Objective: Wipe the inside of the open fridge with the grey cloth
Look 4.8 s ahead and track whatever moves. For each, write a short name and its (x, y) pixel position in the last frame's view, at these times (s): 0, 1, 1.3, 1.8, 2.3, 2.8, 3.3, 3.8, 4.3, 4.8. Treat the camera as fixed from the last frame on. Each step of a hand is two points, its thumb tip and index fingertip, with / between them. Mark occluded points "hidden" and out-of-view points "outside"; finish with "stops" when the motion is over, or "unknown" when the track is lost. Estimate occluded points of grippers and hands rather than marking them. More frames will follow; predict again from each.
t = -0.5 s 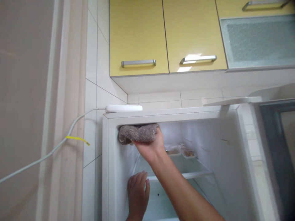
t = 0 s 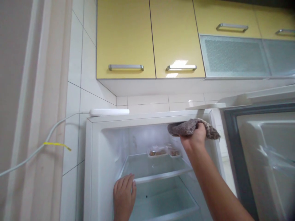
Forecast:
grey patterned cloth: (193, 128) (123, 136) (179, 128) (156, 132) (143, 134) (135, 136) (166, 131) (171, 135) (180, 147) (172, 139)
left hand: (134, 182)/(134, 176) (131, 184)/(134, 182) (134, 182)/(135, 175) stops
right hand: (195, 122)/(194, 119) (121, 130)/(122, 130) (181, 121)/(180, 120) unknown

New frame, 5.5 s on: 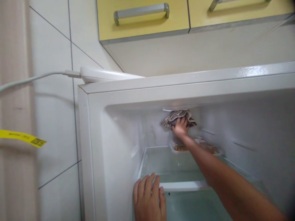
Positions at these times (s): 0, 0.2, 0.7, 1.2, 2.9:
grey patterned cloth: (179, 119) (158, 122) (153, 140) (151, 150) outside
right hand: (173, 126)/(178, 118) (158, 130)/(157, 119) (157, 148)/(150, 141) (155, 157)/(148, 148) unknown

